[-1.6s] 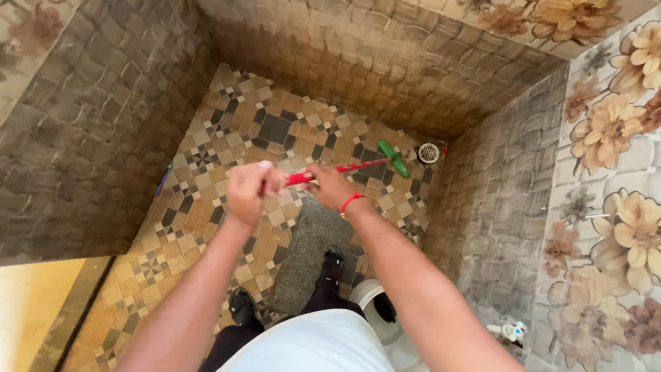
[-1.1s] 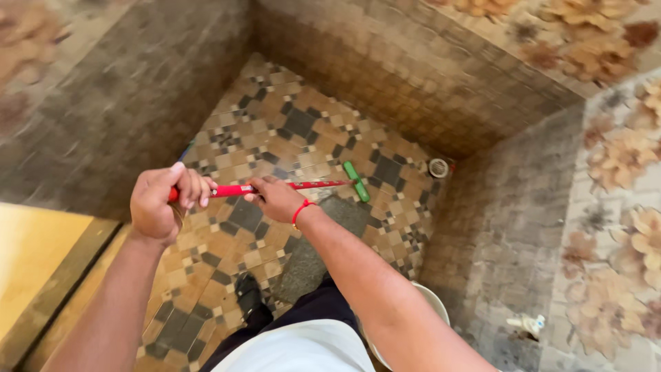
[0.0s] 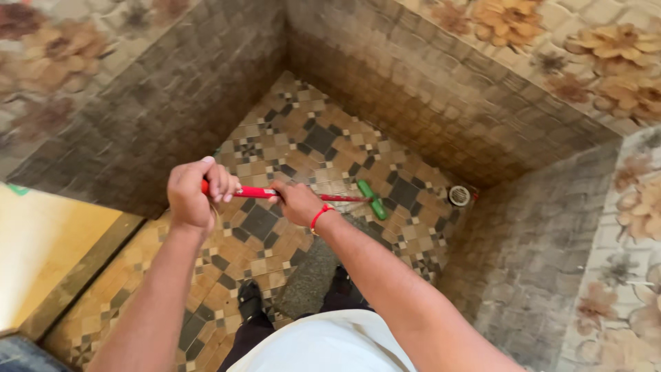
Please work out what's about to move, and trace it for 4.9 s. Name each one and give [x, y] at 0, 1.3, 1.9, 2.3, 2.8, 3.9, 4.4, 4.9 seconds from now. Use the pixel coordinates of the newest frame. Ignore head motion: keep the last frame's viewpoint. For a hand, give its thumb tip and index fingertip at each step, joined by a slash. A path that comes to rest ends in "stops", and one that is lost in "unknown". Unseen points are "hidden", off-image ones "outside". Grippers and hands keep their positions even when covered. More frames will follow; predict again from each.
floor squeegee with red handle and green head: [321, 196] [363, 193] [253, 215] [258, 206] [357, 166] [361, 185] [316, 207] [404, 176]
left hand: [205, 160]/[209, 193] [307, 192]/[307, 222] [98, 202]/[119, 246] [88, 213]/[149, 236] [276, 155]/[295, 180] [291, 186]/[303, 207] [204, 192]/[225, 221] [341, 138]/[346, 167]
right hand: [269, 197]/[270, 190] [331, 210]/[331, 198] [211, 229]/[219, 215] [218, 219]/[229, 207] [321, 185]/[324, 173] [330, 204]/[330, 191] [273, 217]/[277, 208] [359, 184]/[362, 176]

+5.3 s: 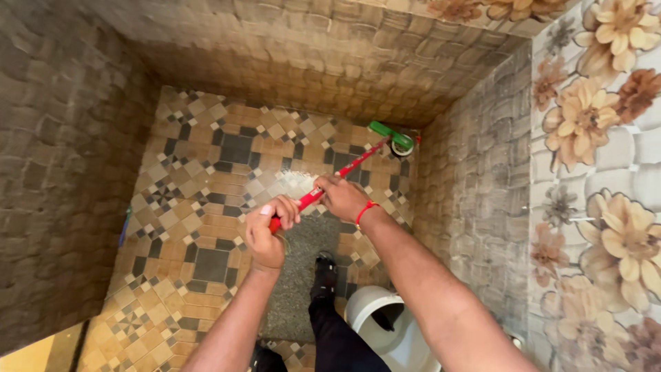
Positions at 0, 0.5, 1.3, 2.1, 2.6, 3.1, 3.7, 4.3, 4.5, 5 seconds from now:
floor squeegee with red handle and green head: [343, 173] [322, 212] [127, 329] [265, 181] [317, 163] [292, 231] [240, 333] [257, 306] [275, 281] [354, 201]
left hand: [268, 206]/[283, 225] [247, 267]/[257, 285] outside [149, 238]/[183, 255] [250, 201]/[266, 222] [198, 261]/[215, 287] outside outside [239, 357]/[226, 360] [347, 256]/[332, 261]
right hand: [321, 198]/[319, 185] [301, 234]/[301, 218] [129, 344]/[130, 319] [245, 214]/[247, 195] [298, 196]/[296, 179] [265, 242]/[268, 225] [235, 330]/[243, 319] [241, 322]/[251, 314] [255, 299]/[262, 290] [327, 223]/[331, 223]

